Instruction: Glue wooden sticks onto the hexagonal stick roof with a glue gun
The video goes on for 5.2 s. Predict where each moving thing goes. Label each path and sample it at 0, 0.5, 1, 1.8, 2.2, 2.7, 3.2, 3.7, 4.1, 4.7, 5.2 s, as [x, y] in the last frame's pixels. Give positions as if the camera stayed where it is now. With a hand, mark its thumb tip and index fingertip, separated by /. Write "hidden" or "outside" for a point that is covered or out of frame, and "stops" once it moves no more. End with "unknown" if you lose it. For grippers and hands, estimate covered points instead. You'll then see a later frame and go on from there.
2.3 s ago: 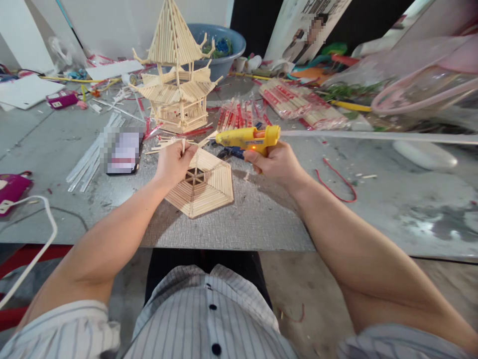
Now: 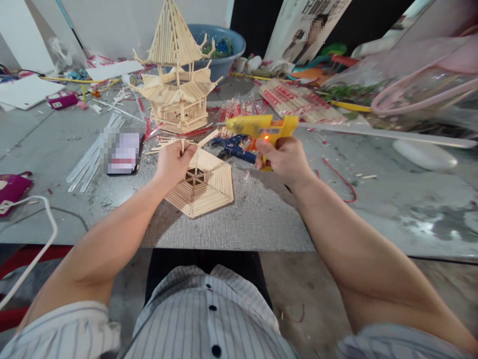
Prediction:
yellow hot glue gun: [266, 128] [329, 137] [325, 149] [331, 152] stops
small bunch of wooden sticks: [205, 141] [206, 140] [210, 141] [230, 151] [234, 156] [226, 161] [219, 163] stops
left hand: [193, 147]/[189, 159] [193, 148]/[188, 162] [197, 148]/[191, 162] [215, 160]/[210, 171] [210, 166]/[215, 159] [214, 160]/[208, 171] [219, 167]/[212, 179] [220, 167]/[213, 181] [220, 169]/[213, 179] [218, 173]/[208, 183] [215, 171]/[212, 177]
right hand: [249, 139]/[252, 147] [337, 127]/[332, 139] [331, 141]/[348, 144] [241, 145]/[236, 149] [241, 145]/[240, 150] [229, 156]/[229, 161] [220, 163]/[220, 166] [218, 163]/[219, 166] [218, 163]/[220, 166] [218, 162]/[220, 166] [220, 167]/[224, 160]

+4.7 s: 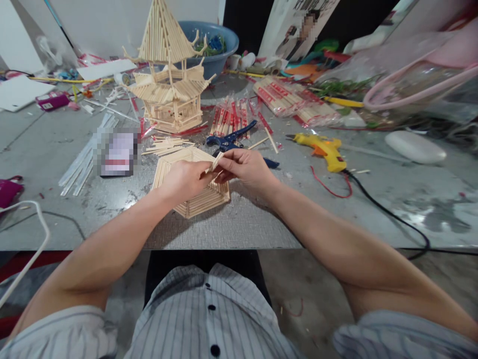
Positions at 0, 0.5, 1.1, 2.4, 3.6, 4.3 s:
small bunch of wooden sticks: [215, 163] [216, 163] [214, 165] [210, 169] [213, 174] [214, 175]
left hand: [213, 173]/[204, 183] [211, 171]/[208, 176] [207, 170]/[214, 162] [211, 177]/[209, 181] [213, 183]/[208, 189] [214, 183]/[203, 192]
right hand: [212, 161]/[215, 165] [214, 166]/[218, 159] [217, 168]/[214, 165] [213, 176]/[210, 170] [212, 176]/[211, 172] [212, 179]/[214, 176]

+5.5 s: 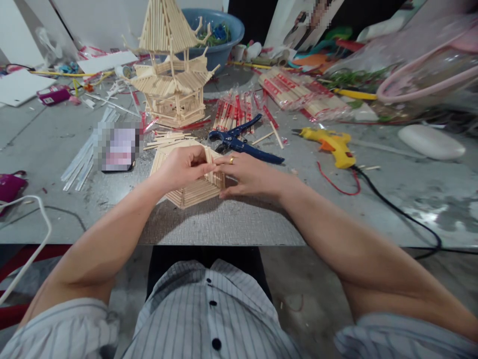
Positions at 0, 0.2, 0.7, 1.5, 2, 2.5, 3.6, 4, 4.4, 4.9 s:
hexagonal stick roof: [189, 177] [182, 167] [181, 164] [181, 164] [181, 164] [181, 164] [183, 170] [181, 168] [186, 171] [186, 171]
small bunch of wooden sticks: [210, 161] [210, 161] [213, 167] [216, 170] [217, 172] [216, 171] [201, 158] [208, 164] [214, 169] [216, 170]
left hand: [213, 167]/[201, 170] [212, 168]/[202, 173] [215, 178]/[207, 180] [214, 180]/[206, 183] [214, 181]/[208, 187] [214, 180]/[208, 184] [202, 166]/[195, 170] [209, 175]/[202, 178] [214, 180]/[209, 182] [212, 182]/[209, 185]
right hand: [218, 199]/[207, 176] [209, 196]/[206, 174] [218, 194]/[208, 173] [219, 193]/[210, 174] [219, 193]/[210, 175] [219, 192]/[211, 176] [219, 185]/[211, 172] stops

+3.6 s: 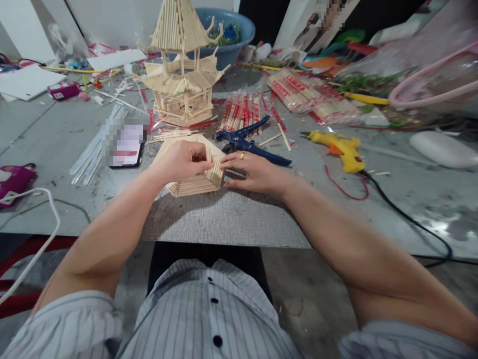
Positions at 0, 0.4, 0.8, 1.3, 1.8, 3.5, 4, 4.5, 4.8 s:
yellow hot glue gun: [340, 148] [340, 148] [340, 148] [340, 148] [340, 148] [358, 101] [296, 132] [273, 161] [264, 172]
small bunch of wooden sticks: [209, 157] [216, 162] [221, 167] [223, 169] [222, 169] [202, 147] [203, 146] [207, 150] [206, 149]
left hand: [209, 164]/[202, 168] [216, 173]/[209, 176] [221, 178]/[215, 181] [218, 180]/[215, 184] [219, 180]/[216, 183] [209, 155]/[205, 159] [208, 156]/[204, 156] [213, 159]/[205, 164] [210, 159]/[206, 157]
right hand: [225, 185]/[217, 171] [225, 185]/[216, 172] [225, 186]/[215, 173] [225, 186]/[216, 175] [225, 187]/[216, 175] [352, 124]/[330, 116] [278, 158]/[282, 147] unknown

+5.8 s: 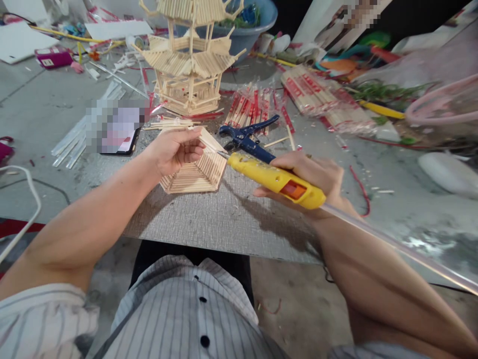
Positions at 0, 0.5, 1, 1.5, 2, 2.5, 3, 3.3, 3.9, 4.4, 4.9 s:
yellow hot glue gun: [279, 181] [278, 180] [283, 178] [280, 179] [284, 178] [280, 179] [284, 178] [286, 176] [335, 136] [328, 138] [326, 138]
small bunch of wooden sticks: [211, 144] [211, 143] [211, 143] [211, 143] [211, 143] [210, 143] [211, 143] [210, 142] [216, 154] [222, 163] [224, 166]
left hand: [200, 131]/[201, 140] [200, 131]/[202, 140] [200, 131]/[201, 140] [200, 130]/[201, 140] [200, 132]/[202, 139] [200, 130]/[201, 138] [201, 130]/[202, 139] [201, 129]/[201, 139] [221, 163]/[214, 159] [220, 176]/[216, 170] [221, 178]/[218, 172]
right hand: [250, 187]/[272, 173] [252, 184]/[272, 175] [254, 183]/[274, 173] [253, 182]/[272, 175] [254, 185]/[274, 173] [254, 184]/[274, 175] [250, 191]/[273, 175] [257, 176]/[276, 173] [311, 152]/[306, 161] [301, 149]/[303, 157] [301, 147]/[303, 162]

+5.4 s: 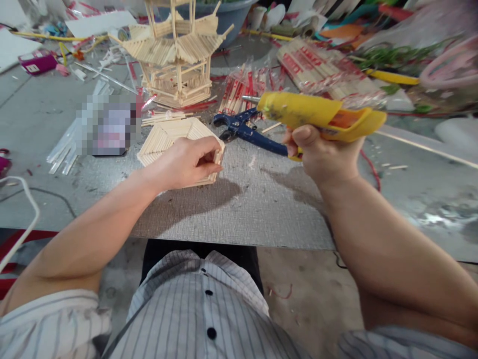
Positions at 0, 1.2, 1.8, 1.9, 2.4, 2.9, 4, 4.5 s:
yellow hot glue gun: [319, 116] [310, 116] [306, 119] [305, 118] [303, 119] [303, 122] [300, 122] [299, 122]
right hand: [292, 130]/[297, 137] [287, 127]/[285, 141] [283, 129]/[283, 142] [283, 130]/[283, 144] [280, 130]/[281, 144] [279, 129]/[281, 143] [277, 132]/[281, 144] [277, 135]/[280, 148]

